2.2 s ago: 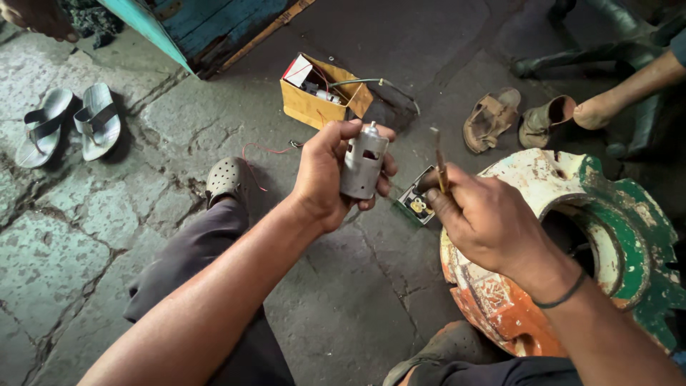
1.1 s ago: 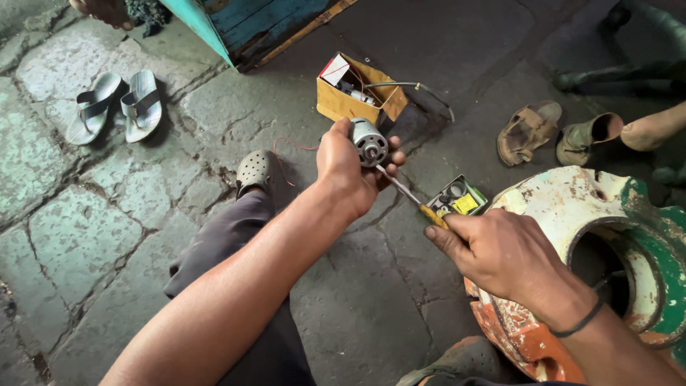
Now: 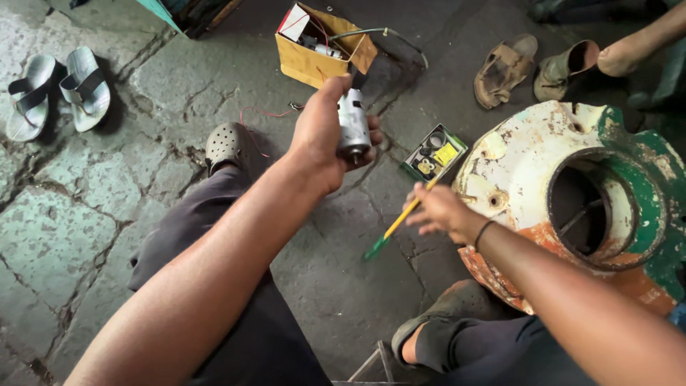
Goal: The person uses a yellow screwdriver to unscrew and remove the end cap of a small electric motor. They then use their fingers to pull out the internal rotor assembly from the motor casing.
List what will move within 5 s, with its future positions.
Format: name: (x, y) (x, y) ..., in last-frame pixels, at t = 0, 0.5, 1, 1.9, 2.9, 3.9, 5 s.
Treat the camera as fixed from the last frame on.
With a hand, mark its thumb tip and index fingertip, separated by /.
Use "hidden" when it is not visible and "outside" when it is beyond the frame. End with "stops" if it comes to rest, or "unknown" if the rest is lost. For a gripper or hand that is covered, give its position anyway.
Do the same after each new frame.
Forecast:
small silver electric motor: (353, 124) (360, 130) (310, 141) (340, 152) (351, 198) (373, 128) (380, 136)
yellow screwdriver with green handle: (403, 217) (363, 238) stops
silver split metal sleeve: (436, 140) (436, 140) (436, 140) (476, 126) (370, 192) (408, 77) (411, 102)
left hand: (344, 81)/(359, 98) (362, 84)/(360, 89) (283, 85)/(309, 94) (322, 103)/(348, 117) (335, 173)/(339, 184) (358, 99)/(365, 121) (370, 102)/(378, 126)
right hand: (416, 185)/(408, 203) (392, 228)/(386, 248) (454, 149)/(457, 148) (479, 145)/(483, 139) (386, 238)/(380, 194) (429, 166)/(436, 117) (411, 165)/(441, 112)

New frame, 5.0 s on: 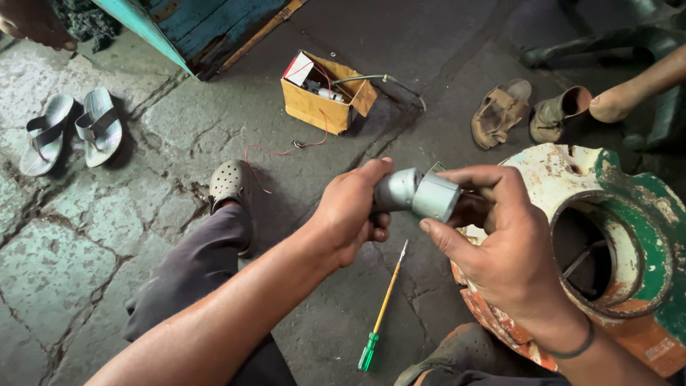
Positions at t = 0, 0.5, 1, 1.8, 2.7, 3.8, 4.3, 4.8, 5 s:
small silver electric motor: (394, 191) (407, 198) (406, 193) (414, 201) (416, 209) (401, 205) (410, 197) (411, 214) (421, 228)
silver split metal sleeve: (436, 198) (447, 198) (445, 199) (458, 202) (462, 217) (425, 218) (431, 209) (421, 227) (430, 241)
left hand: (385, 160)/(392, 181) (398, 163)/(401, 191) (390, 161)/(402, 186) (400, 170)/(395, 192) (423, 195)/(401, 187) (392, 166)/(400, 187) (396, 157)/(388, 178) (406, 177)/(405, 183) (424, 197)/(409, 202)
right hand: (427, 226)/(456, 178) (435, 219)/(448, 171) (415, 218)/(454, 174) (425, 219)/(441, 180) (443, 229)/(427, 200) (402, 234)/(430, 183) (411, 217)/(403, 198) (398, 255)/(414, 228) (399, 275)/(402, 266)

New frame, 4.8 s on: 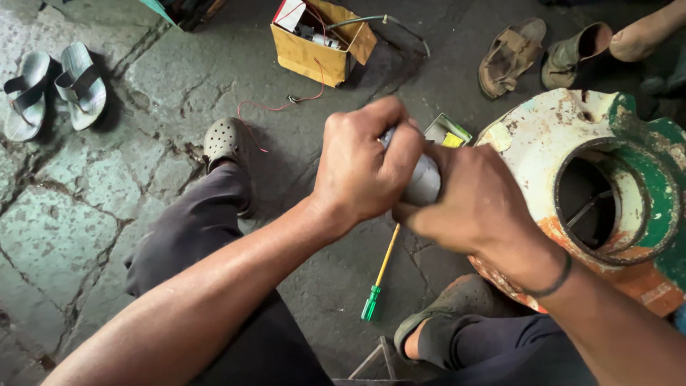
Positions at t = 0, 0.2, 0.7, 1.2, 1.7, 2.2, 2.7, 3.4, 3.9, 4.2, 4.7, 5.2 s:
small silver electric motor: (413, 166) (424, 180) (406, 153) (409, 137) (422, 146) (436, 151) (415, 143) (408, 145) (404, 142) (402, 149) (427, 187) (404, 161)
silver split metal sleeve: (423, 180) (433, 194) (419, 171) (393, 132) (416, 141) (429, 139) (430, 111) (427, 147) (418, 145) (414, 152) (430, 192) (413, 180)
left hand: (408, 123)/(407, 131) (428, 144)/(412, 150) (425, 124)/(379, 142) (387, 79)/(401, 118) (425, 171)/(405, 114) (428, 149)/(431, 136) (359, 150)/(416, 97) (382, 75)/(397, 131) (372, 83)/(377, 122) (374, 92)/(373, 124) (421, 146)/(408, 155) (433, 132)/(392, 145)
right hand: (399, 210)/(416, 182) (400, 231)/(404, 222) (390, 197)/(416, 169) (405, 175)/(414, 110) (463, 138)/(434, 114) (454, 134)/(428, 130) (505, 86)/(455, 122) (420, 179)/(439, 117) (397, 170)/(426, 118) (394, 179)/(407, 141) (398, 229)/(405, 222) (396, 200)/(420, 185)

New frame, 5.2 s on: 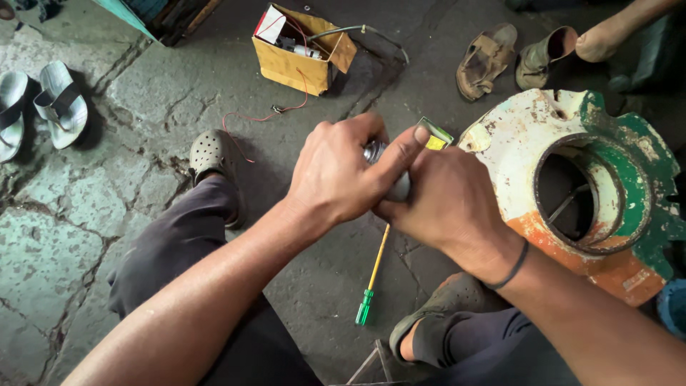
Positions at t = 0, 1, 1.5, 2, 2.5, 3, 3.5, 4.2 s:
small silver electric motor: (387, 168) (403, 184) (395, 182) (395, 178) (400, 163) (383, 131) (371, 145) (381, 148)
silver split metal sleeve: (398, 187) (408, 192) (399, 188) (399, 183) (403, 171) (384, 143) (367, 153) (377, 157)
left hand: (413, 140)/(374, 154) (407, 145)/(396, 161) (406, 138)/(394, 156) (391, 141)/(382, 151) (391, 119)/(390, 108) (362, 101)/(386, 113) (362, 104)/(392, 119) (376, 107)/(397, 125)
right hand: (382, 207)/(405, 191) (383, 232)/(389, 212) (371, 223)/(391, 196) (385, 216)/(400, 202) (372, 192)/(384, 159) (380, 191)/(421, 101) (372, 197)/(395, 110) (385, 183)/(404, 115)

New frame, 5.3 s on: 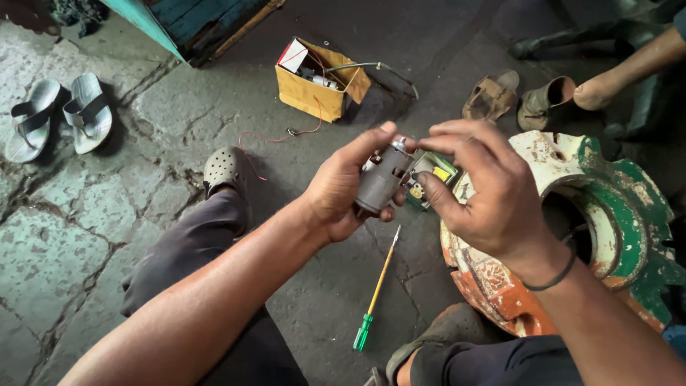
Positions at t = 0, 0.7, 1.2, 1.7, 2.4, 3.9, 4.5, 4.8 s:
small silver electric motor: (384, 177) (383, 179) (368, 156) (390, 145) (400, 136) (397, 138) stops
silver split metal sleeve: (378, 187) (379, 188) (371, 163) (399, 153) (411, 143) (407, 144) stops
left hand: (386, 129)/(409, 148) (396, 134)/(403, 148) (349, 114)/(369, 132) (362, 111)/(385, 123) (368, 104)/(389, 124) (363, 105)/(385, 125) stops
right hand: (422, 176)/(428, 143) (427, 177)/(431, 152) (377, 209)/(387, 203) (418, 177)/(429, 181) (438, 167)/(443, 164) (437, 165)/(450, 164) (435, 159)/(418, 170) (432, 166)/(446, 167)

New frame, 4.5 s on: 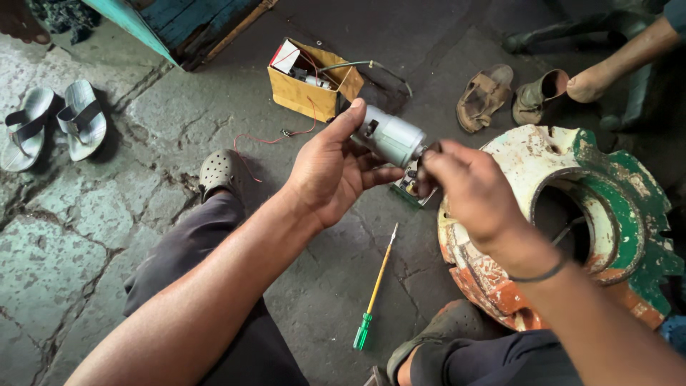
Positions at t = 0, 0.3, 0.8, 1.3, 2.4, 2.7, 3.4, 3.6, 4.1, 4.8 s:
right hand: (429, 154)/(412, 166) (426, 161)/(440, 163) (429, 161)/(423, 179) (430, 154)/(431, 176) (426, 148)/(428, 173) (420, 161)/(423, 181) (420, 166)/(438, 174) (431, 150)/(420, 182) (420, 166)/(435, 161) (416, 165)/(433, 165)

